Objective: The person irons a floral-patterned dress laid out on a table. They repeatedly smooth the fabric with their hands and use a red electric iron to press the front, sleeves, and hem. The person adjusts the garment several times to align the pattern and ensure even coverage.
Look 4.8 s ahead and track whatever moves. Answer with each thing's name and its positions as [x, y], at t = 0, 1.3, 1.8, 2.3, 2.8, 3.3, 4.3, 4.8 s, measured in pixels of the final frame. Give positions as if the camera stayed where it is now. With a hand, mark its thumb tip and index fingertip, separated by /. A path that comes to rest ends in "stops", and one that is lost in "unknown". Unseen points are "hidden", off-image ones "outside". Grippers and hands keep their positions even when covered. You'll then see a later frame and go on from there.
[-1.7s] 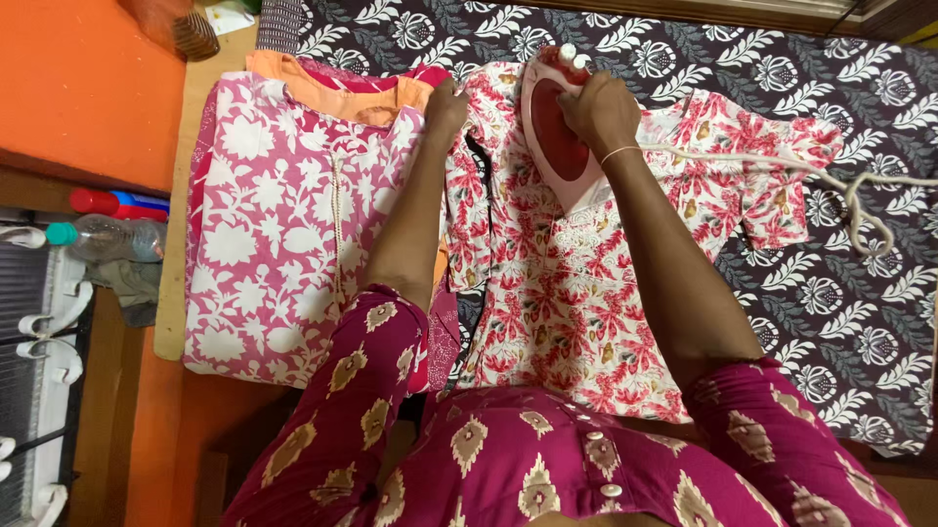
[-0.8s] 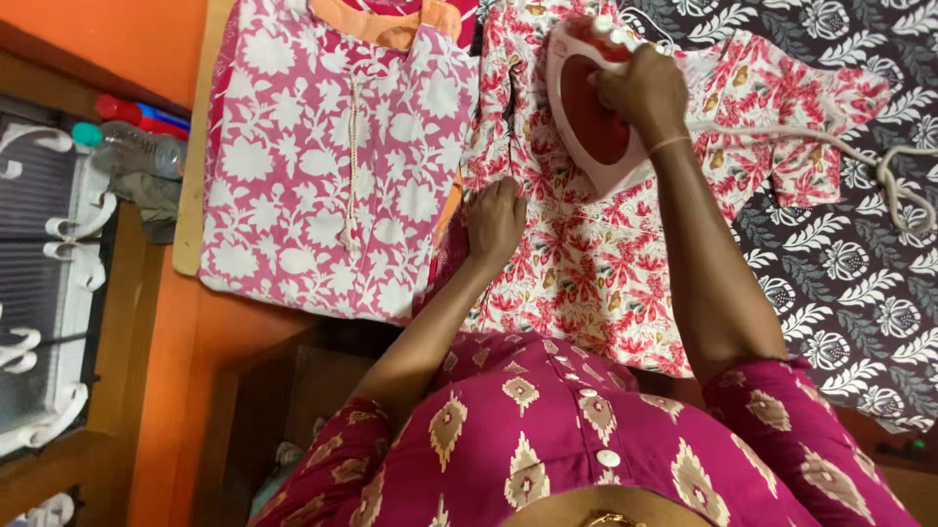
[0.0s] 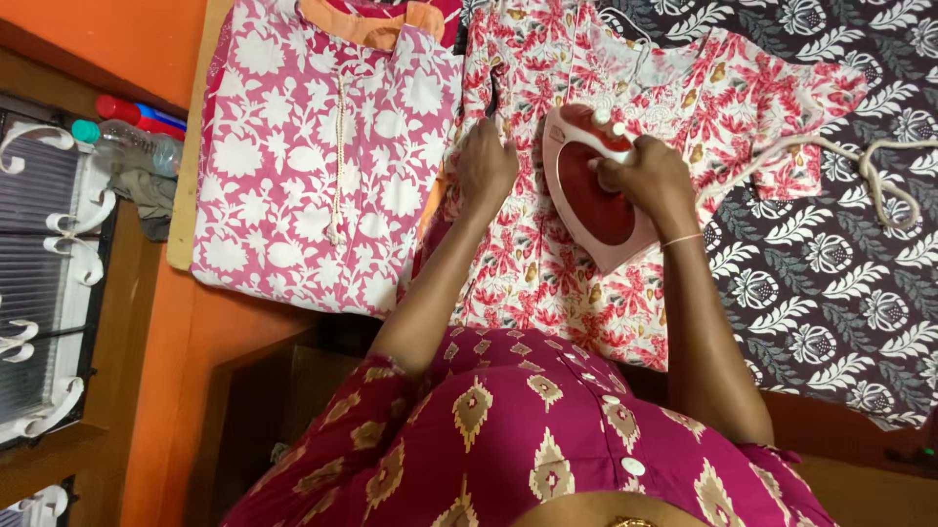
red and white electric iron: [602, 181] [572, 219] [581, 264] [591, 300] [583, 290] [595, 290] [632, 342] [646, 265]
red and cream floral dress: [601, 220] [609, 232] [612, 255] [611, 264] [613, 255] [622, 263] [625, 229] [646, 219]
left hand: [513, 146]/[491, 133] [500, 99]/[492, 104] [471, 197]/[466, 190] [467, 194]/[460, 169] [450, 203]/[449, 203] [495, 316]/[485, 315] [488, 293]/[478, 290] [591, 276]/[572, 241]
right hand: [596, 166]/[622, 177] [572, 202]/[594, 205] [579, 259]/[602, 249] [593, 299]/[619, 286] [581, 293]/[601, 273] [601, 295]/[625, 279] [643, 343]/[668, 326] [641, 253]/[678, 247]

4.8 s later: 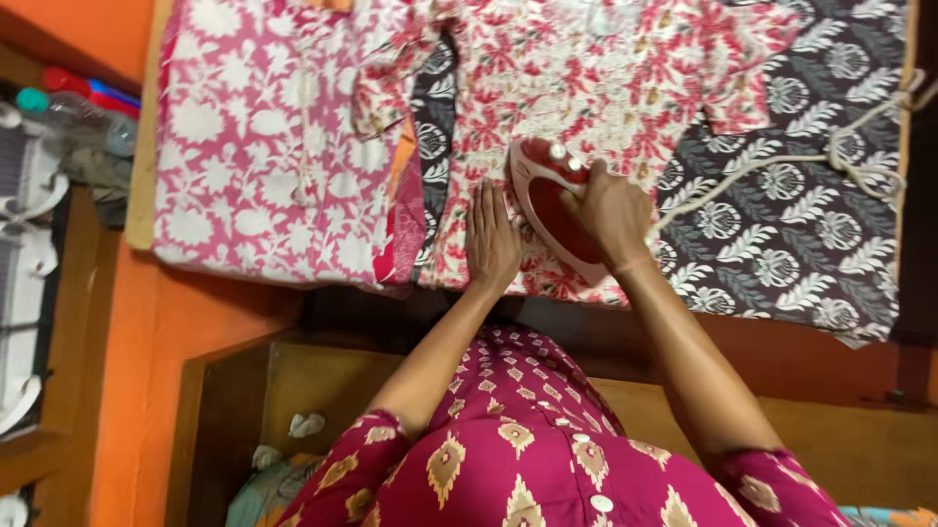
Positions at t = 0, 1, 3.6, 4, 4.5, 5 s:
red and white electric iron: [564, 205] [834, 126] [822, 184] stops
red and cream floral dress: [564, 161] [564, 161] [543, 100] [561, 98] [550, 113] [539, 123]
left hand: [515, 220]/[492, 186] [479, 137]/[464, 119] outside [433, 135]/[431, 135] [427, 153]/[417, 158] [424, 187]/[419, 182]
right hand: [561, 193]/[596, 184] [845, 138]/[866, 138] outside [675, 209]/[683, 201] [657, 227]/[673, 228] [625, 231]/[630, 232]

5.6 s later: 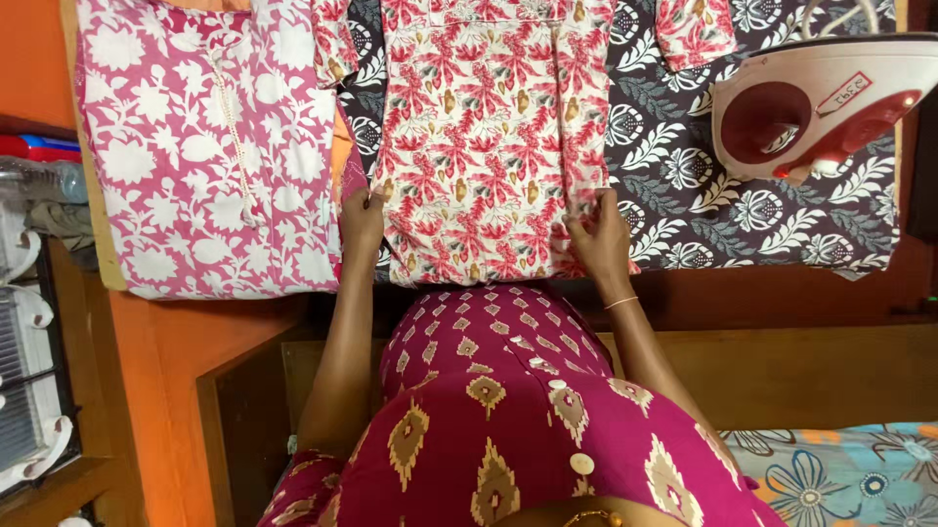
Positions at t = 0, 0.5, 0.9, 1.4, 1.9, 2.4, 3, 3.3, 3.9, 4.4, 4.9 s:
red and cream floral dress: [498, 100] [498, 109] [496, 106] [486, 104] [498, 94] [503, 80] [499, 90] [509, 75] [501, 77] [510, 73] [515, 70]
left hand: [383, 192]/[382, 204] [357, 232]/[364, 236] [529, 165]/[525, 171] [567, 154]/[567, 150] [579, 153]/[588, 149] [613, 137]/[617, 139] [588, 145]/[594, 138] [614, 118]/[621, 112] [601, 112]/[611, 118] [614, 114]/[618, 121] [628, 116]/[629, 113]
right hand: [572, 215]/[592, 204] [625, 259]/[625, 241] [591, 256]/[602, 243] [604, 194]/[599, 183] [622, 133]/[614, 117] [598, 193]/[598, 200] [600, 295]/[598, 289] [591, 307]/[599, 284] [590, 268]/[594, 266] [611, 267]/[616, 275] [655, 274]/[658, 271]

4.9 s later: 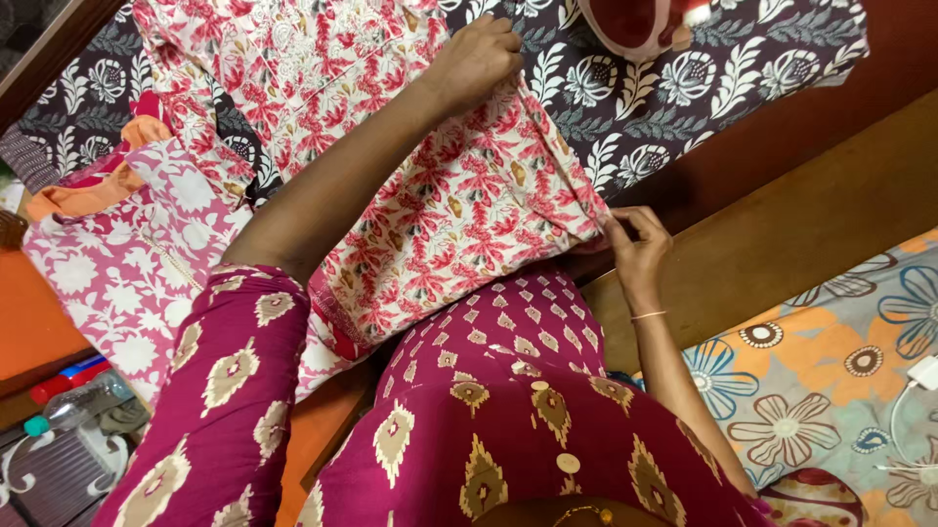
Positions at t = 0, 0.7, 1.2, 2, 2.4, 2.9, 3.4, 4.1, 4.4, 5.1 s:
red and white electric iron: [638, 21] [638, 21] outside [494, 231] [425, 207] [431, 188] [398, 180] [396, 151] [369, 123] [360, 217]
red and cream floral dress: [369, 105] [374, 116] [374, 116] [384, 130] [386, 131] [375, 134] [369, 138] [379, 133] [373, 135] [370, 151]
left hand: [510, 70]/[511, 66] [483, 87]/[482, 65] [461, 172]/[428, 143] [305, 213]/[300, 222] [310, 211]/[309, 219] [310, 214]/[309, 220] [307, 213]/[309, 218] [317, 211]/[314, 216] [325, 226]/[307, 225] [345, 268]/[336, 266]
right hand: [607, 218]/[611, 213] [642, 165]/[659, 155] outside [576, 206]/[587, 163] [495, 166]/[510, 133] [499, 150]/[523, 126] [466, 140]/[479, 109] [455, 112]/[463, 80] [412, 84]/[415, 49] [409, 168]/[419, 150]

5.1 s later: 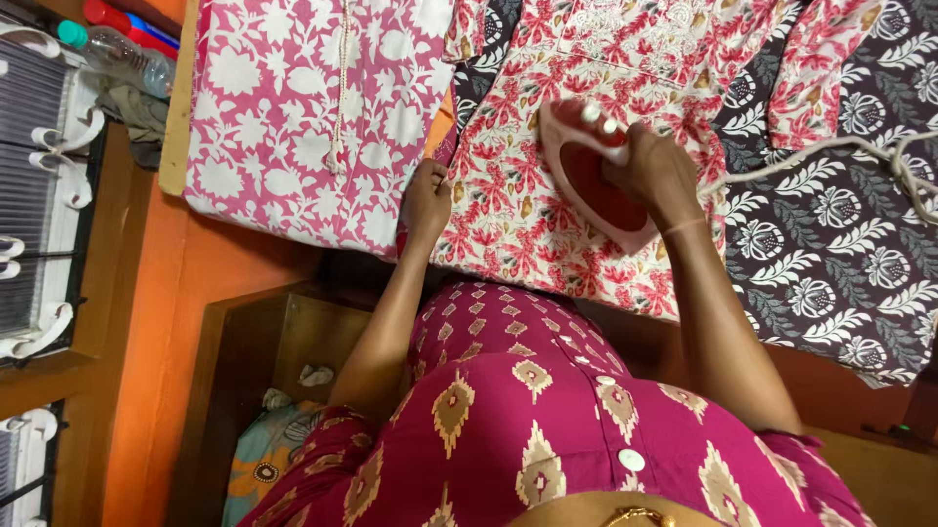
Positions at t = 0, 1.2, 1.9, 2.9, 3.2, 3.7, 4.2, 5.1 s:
red and white electric iron: [598, 170] [545, 204] [546, 228] [538, 219] [530, 237] [524, 231] [539, 206] [589, 136]
red and cream floral dress: [586, 124] [607, 130] [617, 129] [621, 130] [618, 132] [613, 120] [604, 108] [571, 178]
left hand: [445, 183]/[441, 175] [446, 216]/[450, 194] [450, 198]/[439, 182] [457, 209]/[450, 198] [461, 237]/[453, 226] [447, 219]/[440, 214] [453, 203]/[443, 185] [538, 167]/[519, 130]
right hand: [609, 166]/[626, 161] [555, 198]/[568, 185] [561, 230]/[571, 207] [550, 209]/[564, 199] [546, 233]/[549, 204] [528, 229]/[551, 210] [553, 184]/[566, 181] [611, 114]/[630, 110]

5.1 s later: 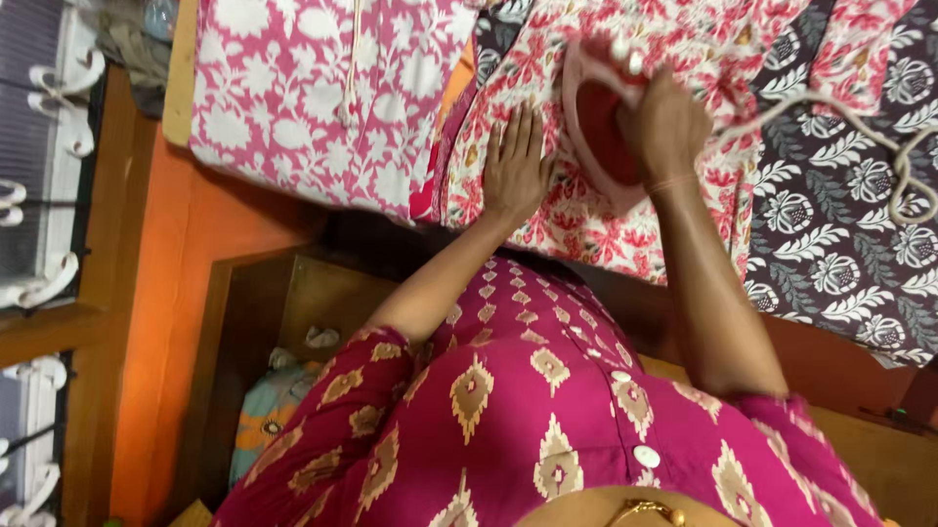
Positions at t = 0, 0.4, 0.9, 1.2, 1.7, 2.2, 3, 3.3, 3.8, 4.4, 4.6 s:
red and white electric iron: [610, 120] [642, 130] [672, 205] [706, 227] [740, 211] [629, 212] [728, 238] [741, 226] [742, 253] [848, 238] outside
red and cream floral dress: [623, 88] [623, 88] [623, 88] [623, 88] [623, 88] [624, 115] [628, 92] [625, 98] [628, 103] [632, 93] [634, 107]
left hand: [553, 152]/[535, 110] [549, 147]/[534, 107] [524, 143]/[517, 114] [469, 149]/[466, 125] [481, 139]/[465, 129] [474, 134]/[462, 125] [464, 130]/[460, 129] [461, 138]/[457, 128] [462, 137]/[457, 125] [463, 137]/[457, 131] [477, 142]/[462, 124]
right hand: [636, 97]/[658, 94] [662, 127]/[687, 105] [689, 213]/[718, 201] [733, 246]/[763, 237] [764, 223]/[798, 206] [638, 220]/[670, 195] [744, 242]/[782, 238] [758, 227]/[795, 224] [767, 251]/[798, 251] [863, 242]/[906, 243] outside

